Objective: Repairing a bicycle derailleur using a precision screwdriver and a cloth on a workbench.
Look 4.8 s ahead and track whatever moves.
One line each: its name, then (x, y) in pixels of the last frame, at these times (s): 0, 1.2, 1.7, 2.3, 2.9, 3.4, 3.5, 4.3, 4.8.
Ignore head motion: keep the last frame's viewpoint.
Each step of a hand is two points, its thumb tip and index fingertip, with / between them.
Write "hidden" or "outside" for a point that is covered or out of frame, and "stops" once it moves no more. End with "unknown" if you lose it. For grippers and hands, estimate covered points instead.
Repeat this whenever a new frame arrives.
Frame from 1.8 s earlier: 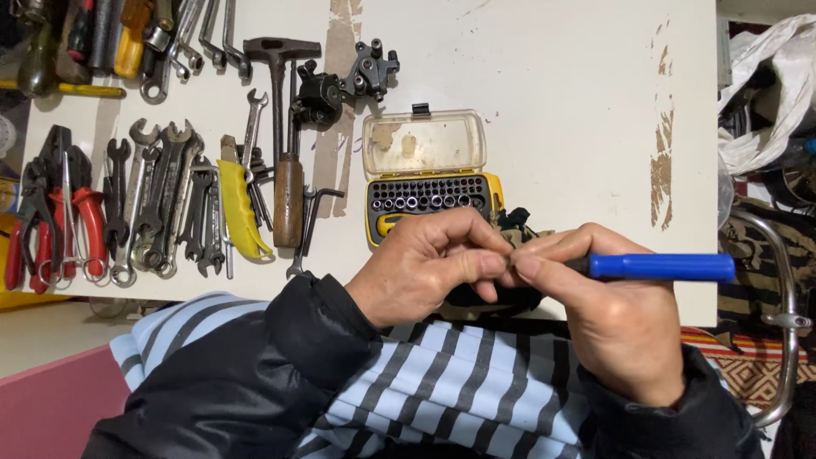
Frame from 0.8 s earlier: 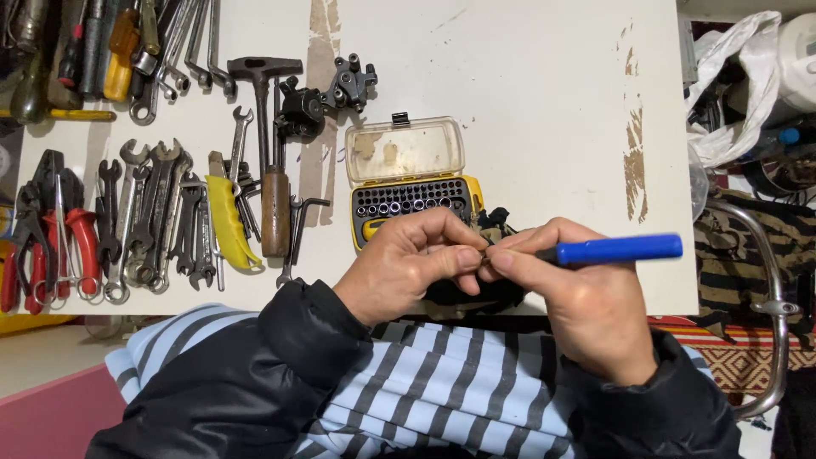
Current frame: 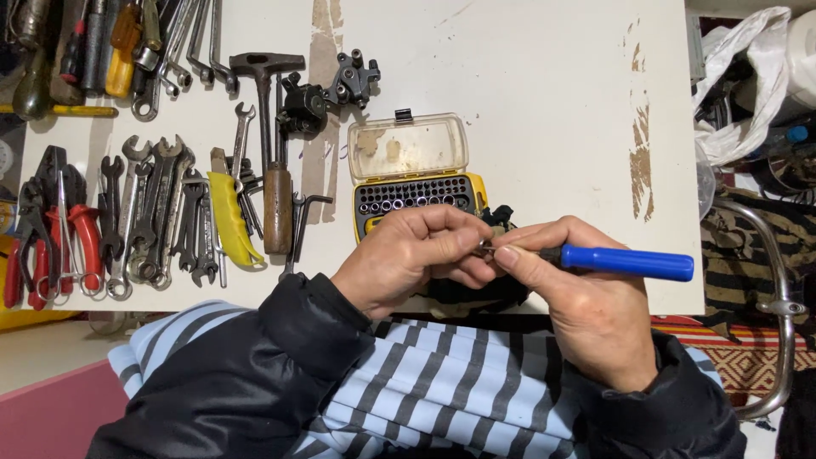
blue-handled screwdriver: (590, 258) (589, 269) (579, 275) (583, 279) (578, 288) (582, 283) (578, 282) (578, 283) (582, 272)
left hand: (476, 236)/(489, 238) (465, 227)/(490, 228) (472, 234)/(483, 233) (475, 240)/(485, 239) (476, 240)/(487, 237) (479, 242)/(489, 241) (478, 245)/(489, 246) stops
right hand: (503, 252)/(502, 250) (504, 253)/(503, 240) (501, 253)/(499, 244) (504, 260)/(503, 258) (498, 259)/(505, 262) (500, 255)/(506, 259) (497, 260)/(502, 267) (492, 269)/(502, 268) (491, 268)/(498, 268)

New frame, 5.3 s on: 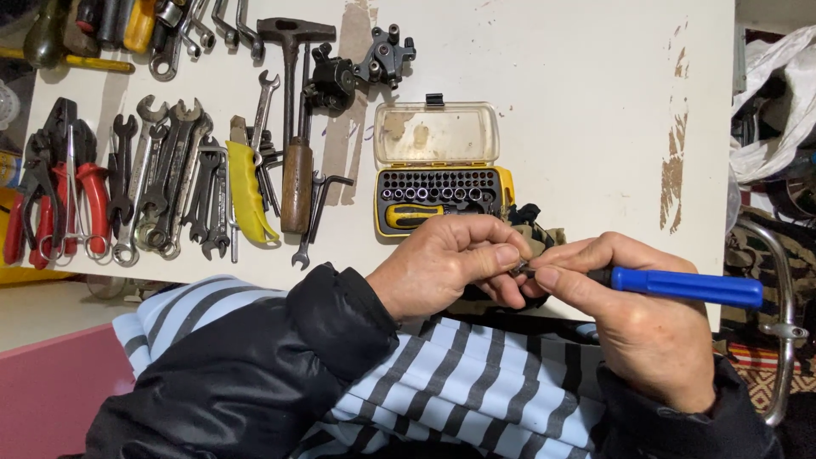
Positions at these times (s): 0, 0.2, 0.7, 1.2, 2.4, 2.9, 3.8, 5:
blue-handled screwdriver: (643, 280) (649, 277) (657, 277) (645, 290) (636, 293) stops
small metal socket: (520, 268) (520, 268) (518, 258) (520, 256) (513, 244) (516, 242) (518, 247) (520, 257)
left hand: (516, 255)/(526, 261) (518, 257)/(536, 260) (513, 242)/(533, 249) (514, 252)/(524, 249) (507, 221)/(508, 248) (508, 225)/(520, 238) (511, 240)/(525, 240) (513, 246)/(526, 250)
right hand: (542, 272)/(549, 279) (549, 275)/(559, 276) (555, 268)/(560, 267) (544, 272)/(547, 266) (543, 266)/(549, 260) (540, 267)/(544, 261) (541, 266)/(547, 262) (535, 273)/(543, 273)

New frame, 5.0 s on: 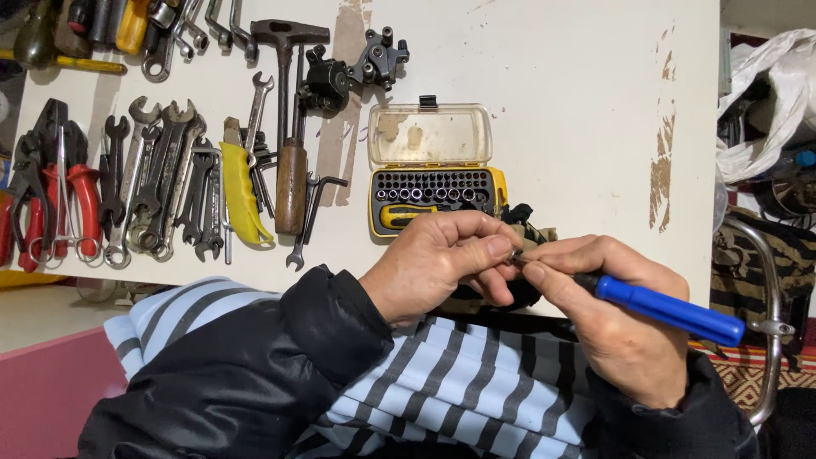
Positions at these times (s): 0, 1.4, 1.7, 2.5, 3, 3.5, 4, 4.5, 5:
blue-handled screwdriver: (626, 295) (617, 302) (621, 300) (621, 304) (621, 300) (654, 288) (625, 274) (603, 267) (637, 269)
small metal socket: (515, 255) (506, 244) (513, 248) (516, 248) (514, 252) (520, 246) (500, 242) (492, 241) (505, 268)
left hand: (508, 245)/(520, 249) (502, 227)/(511, 239) (507, 239)/(507, 242) (509, 247)/(512, 246) (510, 250)/(512, 248) (513, 239)/(517, 239) (497, 220)/(511, 237) (490, 221)/(492, 224) (510, 249)/(511, 266)
right hand: (530, 271)/(538, 271) (530, 261)/(539, 261) (537, 257)/(546, 266) (535, 261)/(543, 269) (532, 265)/(538, 266) (554, 260)/(563, 266) (542, 264)/(548, 270) (537, 259)/(542, 270) (551, 263)/(558, 267)

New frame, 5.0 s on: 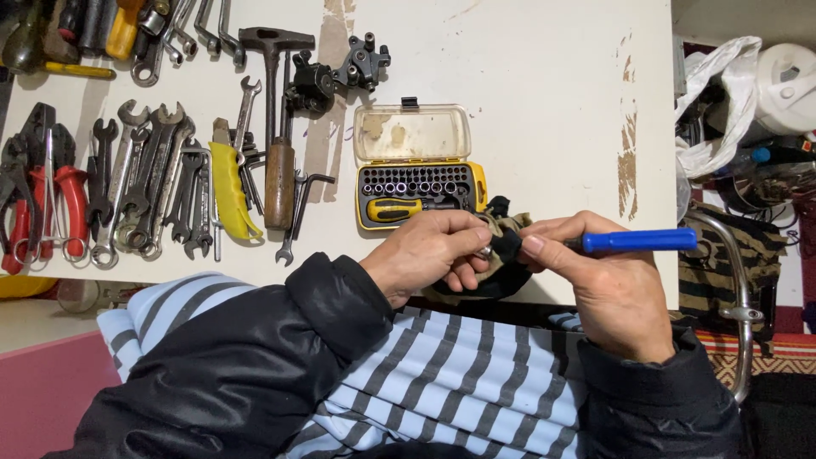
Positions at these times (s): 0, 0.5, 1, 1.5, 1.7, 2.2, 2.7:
blue-handled screwdriver: (602, 242) (611, 238) (587, 237) (592, 233) (588, 240) (585, 237) (556, 283)
right hand: (526, 242)/(532, 246) (537, 233)/(545, 241) (517, 240)/(523, 247) (522, 229)/(528, 250) (514, 235)/(519, 249) (520, 241)/(526, 248) (491, 257)/(498, 258)

